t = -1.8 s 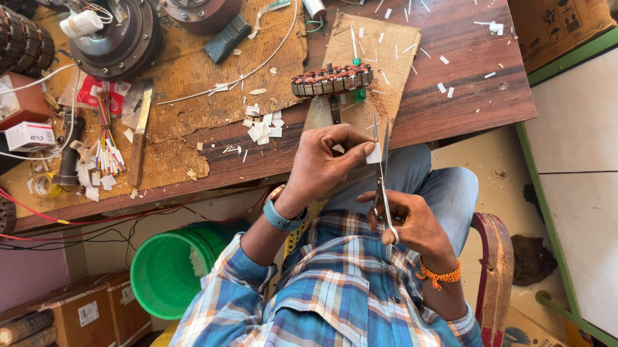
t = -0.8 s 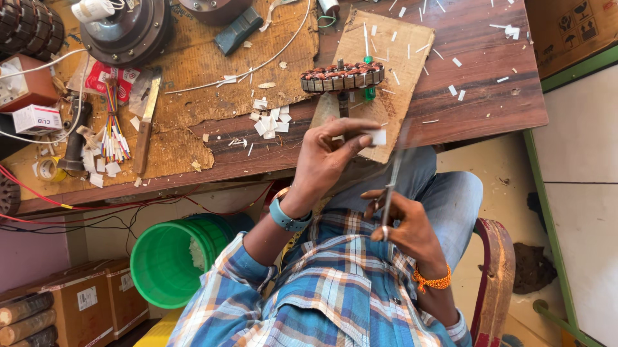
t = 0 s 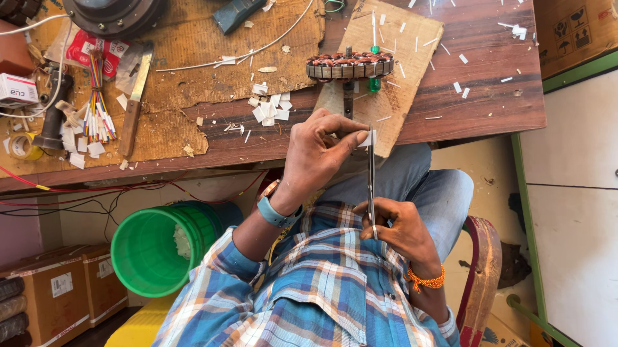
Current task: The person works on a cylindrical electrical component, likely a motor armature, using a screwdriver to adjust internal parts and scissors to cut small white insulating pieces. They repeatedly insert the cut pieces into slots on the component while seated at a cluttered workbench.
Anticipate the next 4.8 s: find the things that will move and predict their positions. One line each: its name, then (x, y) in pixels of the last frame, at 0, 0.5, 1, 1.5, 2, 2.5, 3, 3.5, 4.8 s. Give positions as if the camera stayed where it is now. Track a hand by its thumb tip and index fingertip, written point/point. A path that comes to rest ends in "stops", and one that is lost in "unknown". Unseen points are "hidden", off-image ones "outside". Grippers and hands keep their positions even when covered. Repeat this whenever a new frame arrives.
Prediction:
steel scissors: (372, 183) (376, 186) (394, 180) (380, 187) (383, 181) (411, 164) (399, 175) (459, 84) (454, 72)
small white insulating paper piece: (367, 138) (366, 139) (373, 128) (383, 145) (382, 146) (365, 136) (375, 138) (368, 143) (384, 139)
left hand: (361, 136)/(363, 127) (364, 137)/(364, 130) (370, 135)/(377, 106) (378, 140)/(381, 143) (380, 139)/(378, 145) (358, 134)/(364, 130) (368, 135)/(373, 134) (360, 140)/(365, 138) (376, 139)/(370, 138)
right hand: (360, 234)/(357, 212) (367, 232)/(365, 222) (364, 232)/(366, 200) (360, 242)/(357, 210) (363, 234)/(365, 220) (390, 209)/(386, 187) (382, 223)/(387, 180) (467, 116)/(482, 110) (389, 139)/(390, 128)

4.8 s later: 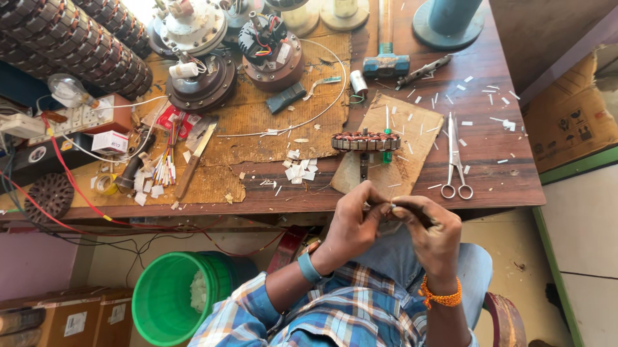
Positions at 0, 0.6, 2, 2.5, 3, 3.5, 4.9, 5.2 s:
small white insulating paper piece: (392, 206) (425, 208) (395, 211) (400, 211) (392, 227) (420, 224) (383, 167) (386, 169)
copper-wound motor armature with shaft: (365, 143) (365, 143) (365, 143) (365, 143) (365, 143) (365, 143) (372, 150) (377, 155)
left hand: (386, 205)/(380, 204) (419, 213)/(421, 199) (384, 213)/(384, 207) (392, 215)/(391, 206) (383, 237)/(383, 221) (389, 231)/(400, 195) (377, 165)/(377, 104) (380, 167)/(387, 132)
right hand: (397, 207)/(397, 197) (436, 206)/(439, 193) (401, 210)/(404, 201) (402, 210)/(409, 205) (401, 227)/(400, 226) (426, 225)/(422, 224) (383, 172)/(383, 169) (389, 166)/(395, 166)

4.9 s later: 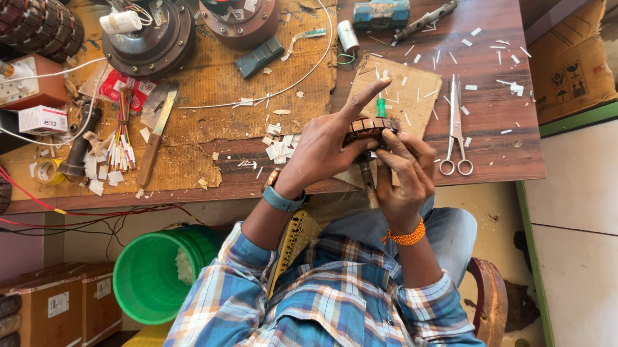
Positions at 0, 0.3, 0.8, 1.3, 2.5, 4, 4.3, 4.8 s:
small white insulating paper piece: (380, 148) (383, 150) (405, 143) (392, 146) (404, 152) (404, 157) (411, 161) (413, 156)
copper-wound motor armature with shaft: (367, 128) (372, 130) (378, 137) (379, 139) (392, 146) (395, 152) (400, 155) (406, 149)
left hand: (374, 146)/(378, 76) (376, 148)/(386, 108) (386, 151)/(390, 126) (383, 153)/(391, 128) (394, 156)/(397, 128) (398, 163)/(394, 138) (405, 167)/(391, 147) (408, 160)/(391, 148)
right hand: (380, 153)/(381, 152) (387, 147)/(393, 146) (407, 141)/(413, 137) (397, 147)/(401, 147) (409, 155)/(414, 149) (409, 161)/(413, 159) (415, 164)/(420, 161) (419, 160)/(421, 156)

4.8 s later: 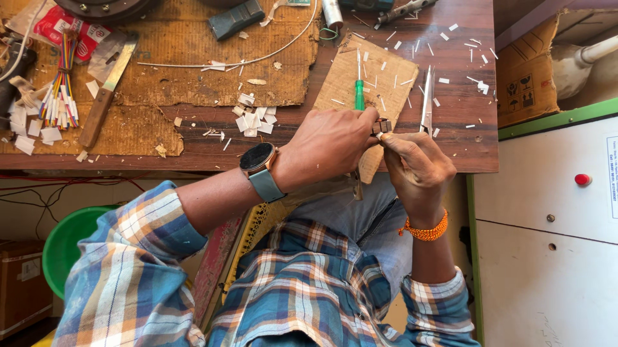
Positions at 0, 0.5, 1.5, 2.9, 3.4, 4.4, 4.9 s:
small white insulating paper piece: (380, 136) (381, 128) hidden (350, 132) (329, 153) (335, 165) (332, 162)
copper-wound motor armature with shaft: (374, 126) (376, 122) (360, 108) (340, 124) (326, 141) stops
left hand: (374, 140)/(360, 127) (378, 138)/(362, 120) (366, 119)/(354, 106) (342, 148)/(334, 110) (331, 158)/(321, 128) (337, 169)/(328, 140) (334, 166)/(325, 139)
right hand: (384, 140)/(387, 135) (384, 135)/(385, 131) (380, 128)/(370, 109) (348, 138)/(358, 107) (331, 160)/(339, 124) (334, 161)/(343, 143) (329, 159)/(341, 142)

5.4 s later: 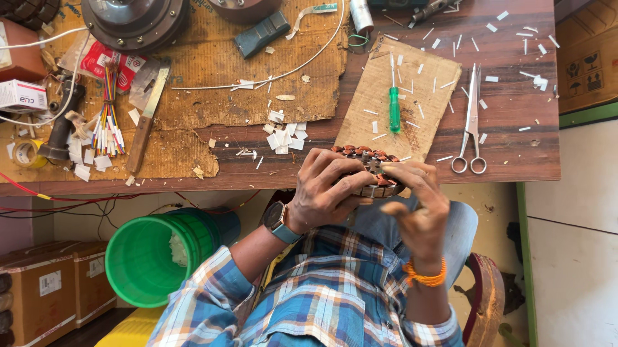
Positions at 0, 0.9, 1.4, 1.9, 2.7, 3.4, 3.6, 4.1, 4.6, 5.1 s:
copper-wound motor armature with shaft: (370, 173) (401, 136) (408, 145) (407, 145) (405, 143) (407, 149) stops
green-handled screwdriver: (394, 93) (558, 119) (489, 186) (475, 184) (479, 178) (455, 198) (439, 216) (461, 208) (448, 215) (477, 205)
left hand: (372, 202)/(370, 175) (390, 155)/(393, 125) (399, 181)/(421, 146) (405, 175)/(422, 147) (407, 176)/(422, 148) (408, 180)/(422, 152) (411, 175)/(426, 153) (414, 178)/(432, 156) (416, 180)/(434, 156) (388, 155)/(414, 137)
right hand: (377, 208)/(386, 169) (560, 125)/(611, 96) (484, 192)/(544, 165) (463, 182)/(500, 170) (455, 171)/(467, 157) (433, 193)/(447, 183) (422, 205)/(433, 196) (437, 200)/(442, 186) (430, 207)/(439, 196) (463, 206)/(466, 188)

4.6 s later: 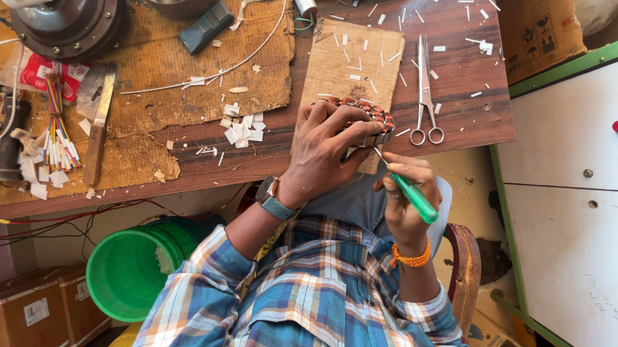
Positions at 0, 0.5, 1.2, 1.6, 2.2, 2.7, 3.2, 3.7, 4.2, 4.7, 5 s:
copper-wound motor armature with shaft: (360, 121) (361, 121) (362, 120) (357, 119) (364, 125) (364, 123) (368, 125) (366, 131) (362, 131) (342, 84) (351, 95)
green-handled screwdriver: (404, 183) (425, 168) (416, 162) (390, 176) (418, 161) (413, 160) (404, 180) (468, 170) (467, 164) (486, 157) (481, 119)
left hand: (371, 153)/(381, 126) (342, 132)/(362, 110) (348, 138)/(387, 111) (348, 132)/(382, 114) (361, 137)/(390, 115) (362, 139)/(375, 126) (366, 135)/(378, 120) (365, 146)/(374, 128) (365, 154)/(367, 129) (344, 90)/(343, 65) (354, 109)/(357, 80)
right hand: (387, 178)/(395, 167) (413, 171)/(416, 154) (393, 158)/(402, 144) (369, 161)/(380, 154) (394, 155)/(400, 143) (387, 157)/(396, 143) (380, 172)/(392, 159) (463, 178)/(463, 157) (478, 171)/(465, 147) (499, 158)/(487, 141) (493, 122)/(480, 101)

